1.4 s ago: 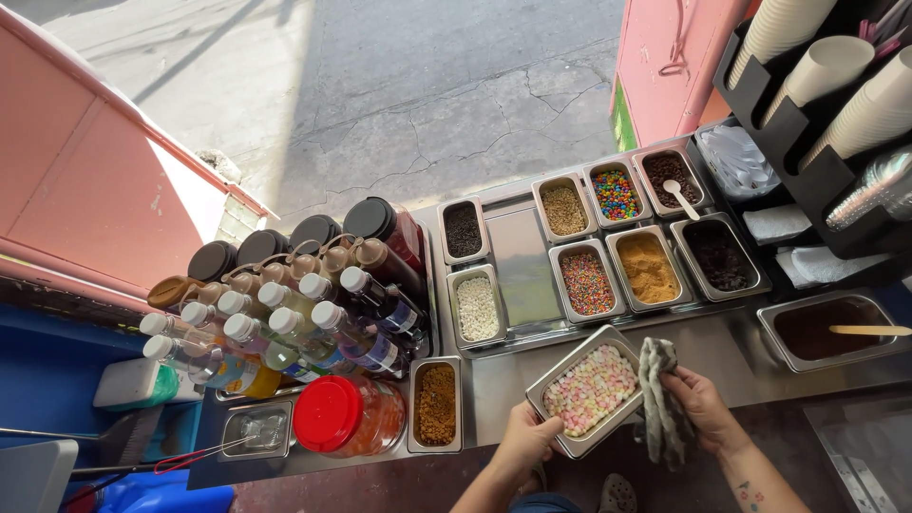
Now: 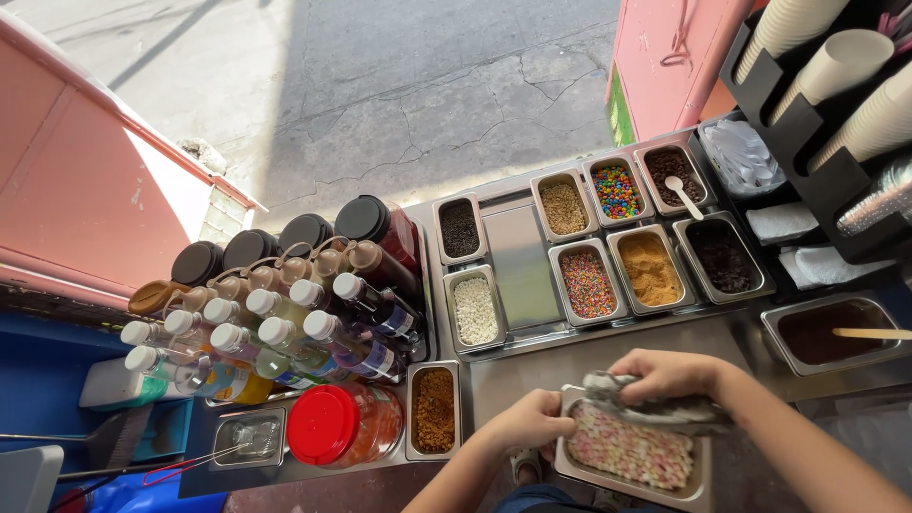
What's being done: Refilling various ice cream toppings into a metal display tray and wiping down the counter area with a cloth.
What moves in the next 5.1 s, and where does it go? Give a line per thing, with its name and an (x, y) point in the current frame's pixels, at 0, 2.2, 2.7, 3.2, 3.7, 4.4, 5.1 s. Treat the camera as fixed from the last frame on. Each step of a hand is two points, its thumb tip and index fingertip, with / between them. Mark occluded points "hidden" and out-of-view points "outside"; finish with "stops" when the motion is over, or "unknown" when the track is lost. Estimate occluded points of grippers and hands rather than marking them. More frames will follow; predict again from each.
metal tin of pastel marshmallows: (631, 449) (506, 223) stops
metal tin of rainbow sprinkles: (587, 282) (587, 282) (585, 289) (575, 297) (544, 280) (524, 283) (535, 311)
grey patterned cloth: (648, 405) hidden hidden (674, 419) (570, 364) (584, 350) (592, 314)
left hand: (569, 430)/(579, 428) (523, 252)/(519, 267) (573, 312)/(562, 312) (564, 321)/(558, 328) (548, 325)/(537, 333) (528, 329)/(511, 333) (519, 343)/(512, 342)

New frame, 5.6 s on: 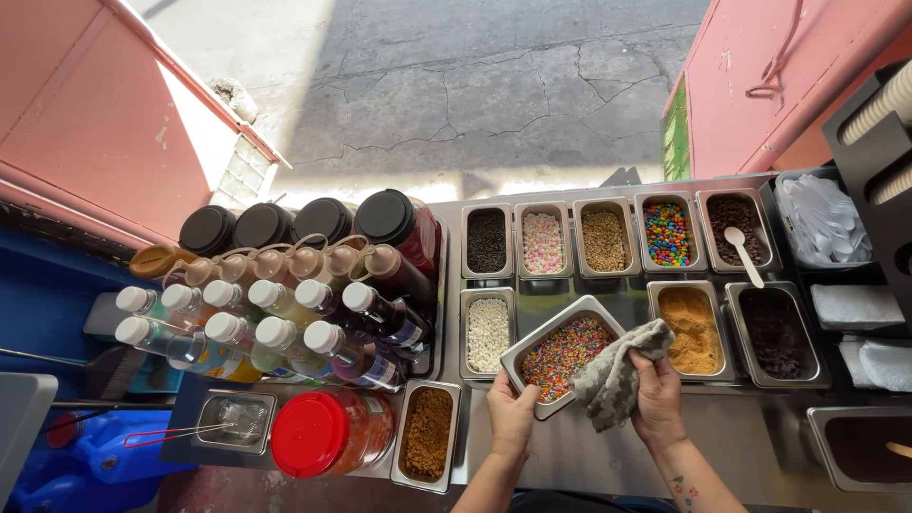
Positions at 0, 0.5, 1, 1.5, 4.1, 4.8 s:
metal tin of rainbow sprinkles: (564, 356) (553, 391) (567, 430) (591, 436) (543, 325) (543, 325)
grey patterned cloth: (617, 375) (631, 404) (624, 418) (621, 407) hidden hidden
left hand: (539, 386)/(529, 360) (505, 393)/(521, 368) (523, 399)/(537, 395) (541, 400)/(558, 393) (611, 311)/(606, 312) (596, 275)/(583, 285)
right hand: (634, 351)/(633, 344) (623, 379)/(615, 379) (595, 397)/(601, 403) (593, 387)/(587, 396) unknown

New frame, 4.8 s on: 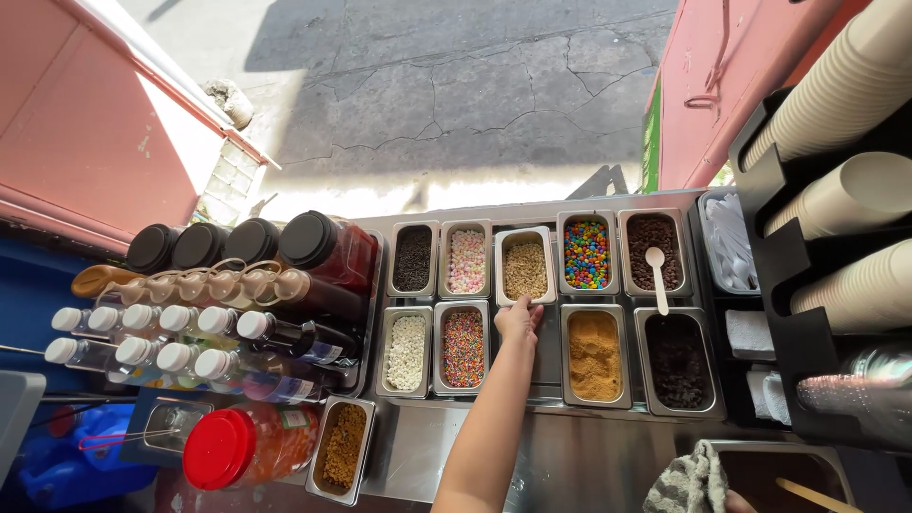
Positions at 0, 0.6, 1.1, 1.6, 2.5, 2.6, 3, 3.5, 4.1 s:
metal tin of chopped nuts: (524, 266) (503, 335) (507, 393) (487, 474) outside outside outside outside outside
grey patterned cloth: hidden hidden (633, 491) outside (552, 488) (548, 488) (552, 490) (544, 504) outside
left hand: (530, 291)/(520, 300) (509, 367)/(503, 374) (512, 421)/(499, 430) (498, 493)/(490, 496) outside outside (413, 487)/(402, 495) (413, 479)/(421, 476) (430, 512)/(438, 506)

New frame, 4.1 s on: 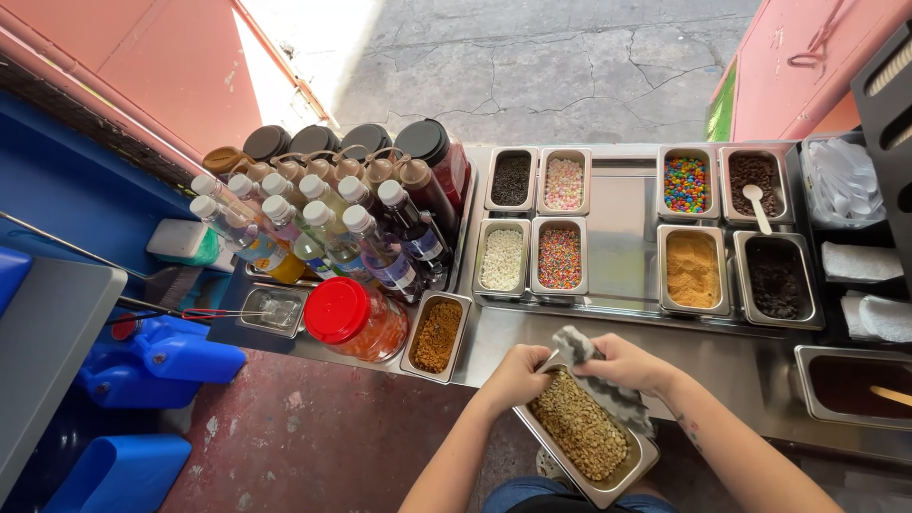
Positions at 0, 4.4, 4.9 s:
metal tin of chopped nuts: (581, 427) (632, 185) (632, 185)
grey patterned cloth: (601, 379) hidden (776, 411)
left hand: (547, 384)/(554, 380) (618, 240)/(613, 249) (679, 321)/(668, 333)

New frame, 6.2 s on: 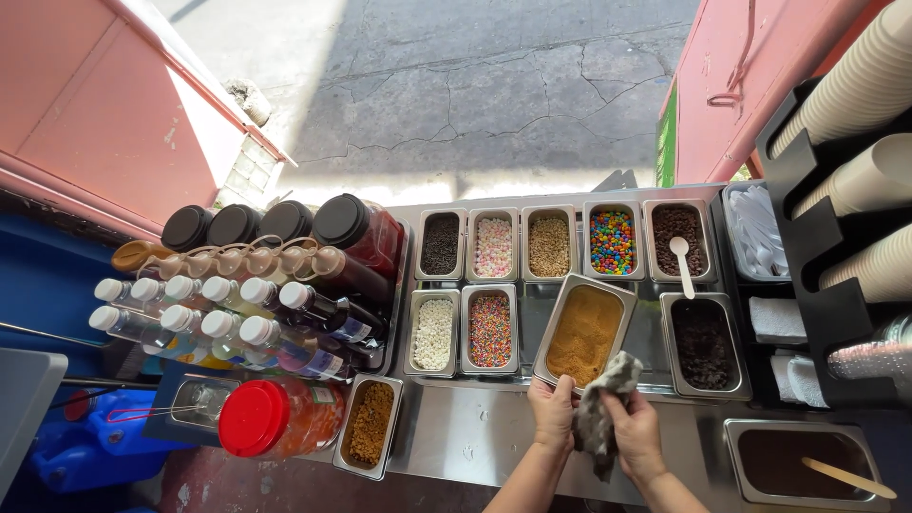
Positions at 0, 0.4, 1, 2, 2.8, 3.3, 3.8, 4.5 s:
metal tin of golden crumb powder: (584, 333) (583, 351) (578, 381) (581, 355) (587, 378) (574, 344) (562, 345) (554, 334)
grey patterned cloth: (604, 410) (639, 354) (648, 364) (593, 329) (660, 406) (671, 442) (693, 446) (707, 445)
left hand: (571, 378)/(563, 379) (561, 393)/(562, 384) (524, 386)/(529, 379) (556, 362)/(575, 351) (539, 366)/(534, 353) (560, 375)/(549, 377) (562, 377)/(555, 386) (558, 362)/(558, 372)
right hand: (604, 389)/(607, 380) (639, 330)/(641, 327) (628, 347)/(621, 344) (582, 331)/(580, 334) (657, 385)/(649, 381) (685, 429)/(675, 425) (706, 437)/(695, 431) (718, 437)/(705, 431)

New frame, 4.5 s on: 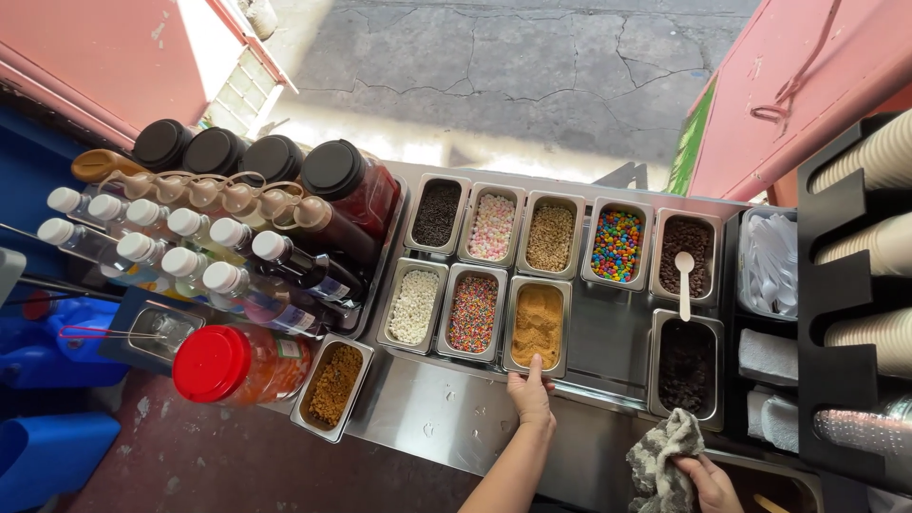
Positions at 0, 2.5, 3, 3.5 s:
grey patterned cloth: (664, 460) hidden hidden (630, 440)
left hand: (535, 354)/(534, 364) (471, 346)/(466, 357) (419, 336)/(420, 345) (422, 334)/(420, 343)

